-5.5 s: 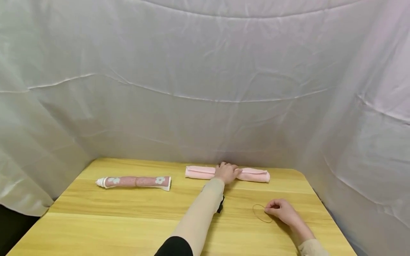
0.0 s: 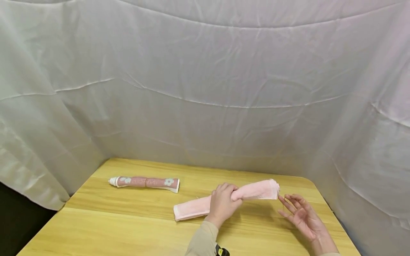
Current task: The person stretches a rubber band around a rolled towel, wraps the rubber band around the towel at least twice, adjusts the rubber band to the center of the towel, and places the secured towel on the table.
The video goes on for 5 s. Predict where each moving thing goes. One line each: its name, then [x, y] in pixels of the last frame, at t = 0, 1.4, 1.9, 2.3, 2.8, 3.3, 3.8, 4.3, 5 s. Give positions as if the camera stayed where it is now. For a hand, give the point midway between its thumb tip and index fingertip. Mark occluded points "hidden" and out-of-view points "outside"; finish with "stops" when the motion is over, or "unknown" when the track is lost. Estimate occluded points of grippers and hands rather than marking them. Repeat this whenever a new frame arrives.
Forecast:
plain pink rolled towel: [227, 199] [228, 199] [228, 199] [229, 200] [226, 202] [228, 205] [231, 209] stops
thin brown rubber band: [284, 201] [279, 188] [272, 190] [266, 191] [261, 192] [258, 193] [258, 192] [254, 194] [251, 195]
left hand: [241, 195] [240, 194] [241, 194] [243, 198] [250, 196] [251, 195] [254, 192] [253, 194] [249, 192]
right hand: [298, 197] [272, 185] [267, 188] [265, 189] [261, 190] [259, 192] [260, 192] [255, 193] [255, 198]

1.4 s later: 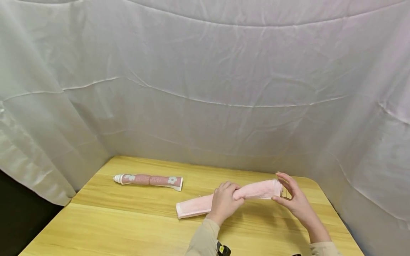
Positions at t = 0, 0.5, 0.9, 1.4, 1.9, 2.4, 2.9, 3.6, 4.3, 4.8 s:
plain pink rolled towel: [231, 198] [231, 198] [232, 199] [229, 201] [231, 204] [233, 208] [232, 210] [231, 210] [230, 208] [226, 203]
thin brown rubber band: [283, 188] [275, 190] [269, 191] [264, 192] [261, 193] [261, 192] [257, 194] [254, 194] [245, 192] [246, 188]
left hand: [243, 193] [244, 194] [245, 197] [253, 196] [254, 194] [257, 192] [256, 193] [252, 191] [238, 180] [236, 178]
right hand: [276, 185] [270, 188] [268, 189] [264, 189] [262, 192] [263, 191] [258, 192] [258, 198] [253, 212] [265, 194]

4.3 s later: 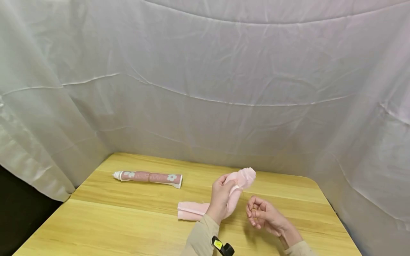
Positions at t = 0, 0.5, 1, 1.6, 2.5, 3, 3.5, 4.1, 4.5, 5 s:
plain pink rolled towel: [229, 206] [226, 201] [219, 194] [218, 197] [219, 194] [219, 194] [223, 195] [223, 198] [223, 198] [230, 200]
thin brown rubber band: [245, 191] [245, 187] [248, 183] [254, 198] [249, 190] [247, 188] [252, 189] [245, 190] [245, 189] [248, 191]
left hand: [238, 179] [235, 177] [240, 180] [253, 197] [248, 190] [247, 188] [251, 190] [251, 190] [249, 188] [254, 191]
right hand: [252, 211] [264, 193] [263, 185] [254, 188] [257, 192] [258, 189] [262, 187] [259, 188] [264, 187] [246, 202]

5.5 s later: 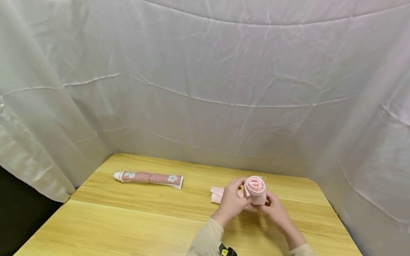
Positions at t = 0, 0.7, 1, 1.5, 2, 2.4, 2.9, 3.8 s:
plain pink rolled towel: [246, 199] [281, 193] [279, 197] [275, 200] [274, 202] [274, 204] [280, 206] [271, 208]
thin brown rubber band: [252, 191] [256, 188] [251, 188] [247, 189] [248, 190] [251, 194] [260, 199] [258, 203]
left hand: [255, 189] [252, 188] [249, 188] [244, 187] [244, 189] [246, 190] [252, 199] [243, 187]
right hand: [255, 197] [278, 190] [270, 194] [255, 193] [251, 194] [257, 198] [262, 199] [261, 200]

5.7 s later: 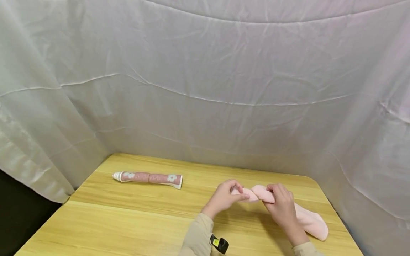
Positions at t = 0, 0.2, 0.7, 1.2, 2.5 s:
right hand: [267, 194] [268, 194] [265, 193] [253, 195] [259, 197]

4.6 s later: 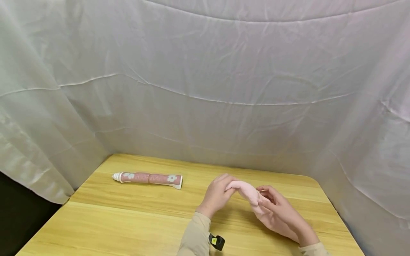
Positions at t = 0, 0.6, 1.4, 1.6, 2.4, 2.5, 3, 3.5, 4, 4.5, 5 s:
plain pink rolled towel: [263, 210] [271, 202] [265, 203] [267, 205] [270, 209] [269, 209] [261, 203] [263, 201] [262, 202] [259, 202] [258, 200]
thin brown rubber band: [258, 201] [256, 195] [248, 196] [251, 198] [261, 205] [261, 204] [255, 196] [256, 196] [253, 199] [249, 199] [250, 194]
left hand: [239, 184] [246, 192] [244, 195] [245, 196] [250, 196] [248, 194] [241, 187] [242, 188] [248, 197] [247, 200] [245, 191]

